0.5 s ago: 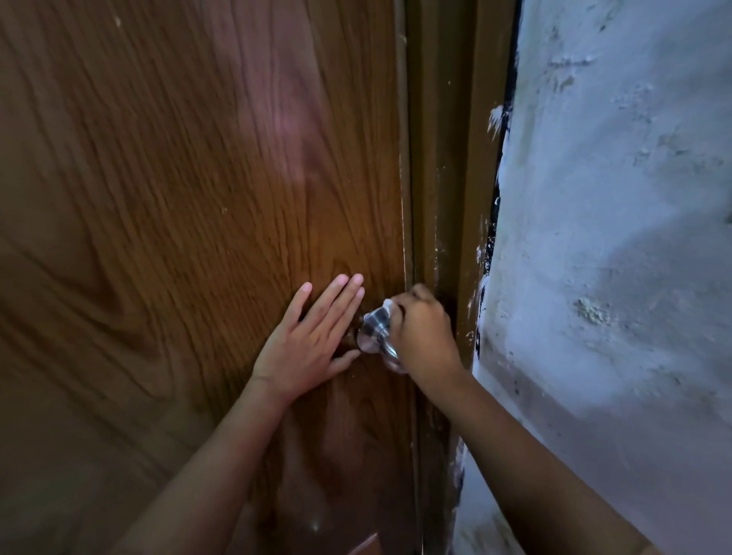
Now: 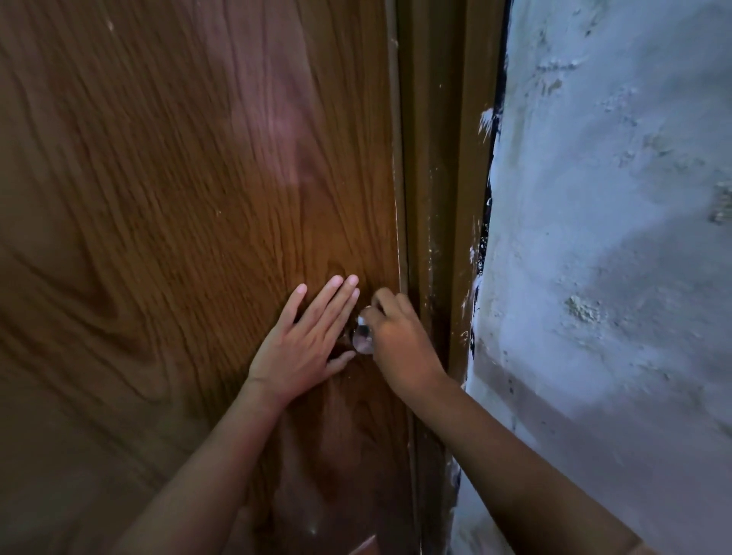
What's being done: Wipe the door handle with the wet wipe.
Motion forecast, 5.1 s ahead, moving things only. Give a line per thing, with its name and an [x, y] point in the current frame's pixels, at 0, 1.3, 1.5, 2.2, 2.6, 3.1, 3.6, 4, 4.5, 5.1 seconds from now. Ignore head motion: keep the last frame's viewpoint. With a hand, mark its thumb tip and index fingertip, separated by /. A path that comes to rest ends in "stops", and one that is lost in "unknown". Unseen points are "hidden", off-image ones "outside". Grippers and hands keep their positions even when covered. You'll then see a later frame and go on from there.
white wet wipe: [361, 320] [359, 323] [370, 314] [368, 323] [393, 318] [380, 310] [388, 304] [387, 300] [365, 317] [357, 341]
left hand: [351, 344]/[352, 281] [353, 346]/[352, 283] [349, 344]/[350, 283] [360, 341]/[353, 281] [362, 342]/[353, 281] [359, 341]/[353, 282] [360, 342]/[354, 282] [365, 339]/[354, 294] [354, 320]/[352, 313] [348, 344]/[349, 336]
right hand: [363, 327]/[364, 313] [362, 332]/[363, 320] [352, 352]/[348, 338] [376, 313]/[371, 311] [409, 310]/[400, 321] [392, 295]/[386, 297] [392, 293]/[393, 298] [388, 293]/[385, 294] [383, 304]/[369, 303] [399, 305]/[384, 301]

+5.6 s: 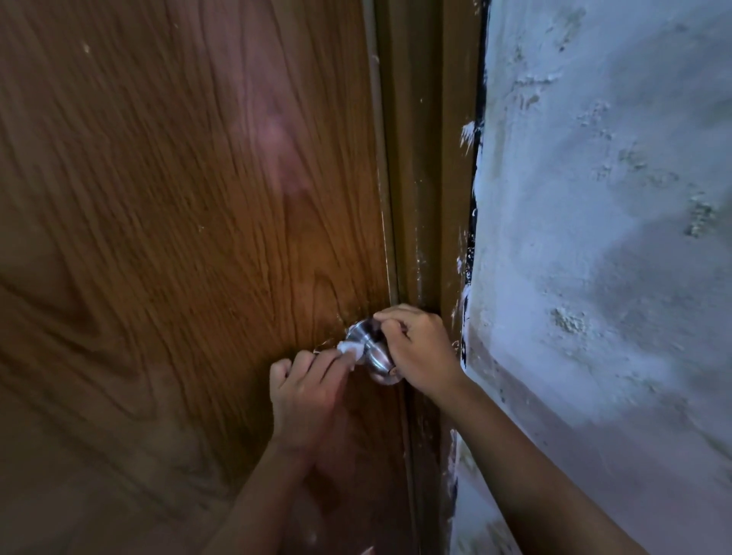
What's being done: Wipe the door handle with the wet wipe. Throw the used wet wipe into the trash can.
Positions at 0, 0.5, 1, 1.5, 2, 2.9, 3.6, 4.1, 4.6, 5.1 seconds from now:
white wet wipe: [350, 349] [354, 363] [358, 363] [369, 342] [382, 319] [419, 351] [455, 502] outside outside outside
left hand: [343, 358]/[346, 348] [343, 377]/[354, 359] [356, 384]/[360, 377] [347, 379]/[353, 370] [342, 362]/[343, 333] [338, 358]/[339, 319] [410, 517]/[413, 460] outside outside outside
right hand: [390, 315]/[374, 312] [388, 317]/[373, 313] [406, 385]/[384, 380] [413, 354]/[383, 357] [402, 321]/[386, 321] [429, 344]/[420, 338] [460, 478]/[474, 491] outside outside outside

